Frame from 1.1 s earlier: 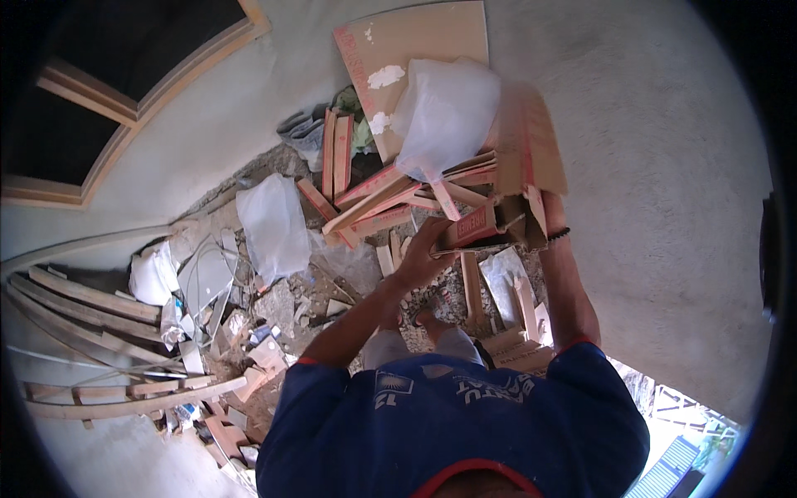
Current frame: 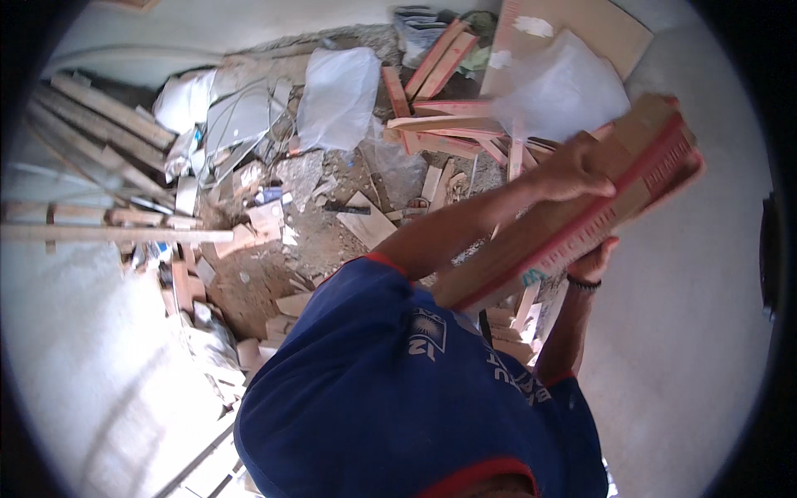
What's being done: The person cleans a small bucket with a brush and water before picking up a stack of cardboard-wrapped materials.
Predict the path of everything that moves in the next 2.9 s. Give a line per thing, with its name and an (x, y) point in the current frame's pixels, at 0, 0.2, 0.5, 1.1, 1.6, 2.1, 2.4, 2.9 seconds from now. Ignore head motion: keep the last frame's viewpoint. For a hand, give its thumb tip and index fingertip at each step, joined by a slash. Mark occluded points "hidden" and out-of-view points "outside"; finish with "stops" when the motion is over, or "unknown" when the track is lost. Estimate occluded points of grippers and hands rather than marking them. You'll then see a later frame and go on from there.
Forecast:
bundle of folded cardboard packaging with red stripes: (575, 209) (587, 238) (608, 236) (617, 223) (622, 225) (637, 235) (632, 226) (651, 161)
left hand: (611, 194)/(604, 154) (630, 221)/(618, 158) (601, 276)/(593, 177) (600, 257)/(604, 181) (621, 241)/(614, 207) (640, 239)/(632, 224) (639, 230)/(630, 222) (630, 171)/(627, 154)
right hand: (617, 244)/(600, 208) (625, 262)/(617, 226) (652, 261)/(646, 225) (655, 243)/(648, 209) (642, 254)/(634, 227) (647, 243)/(647, 234) (622, 254)/(621, 246) (605, 214)/(622, 212)

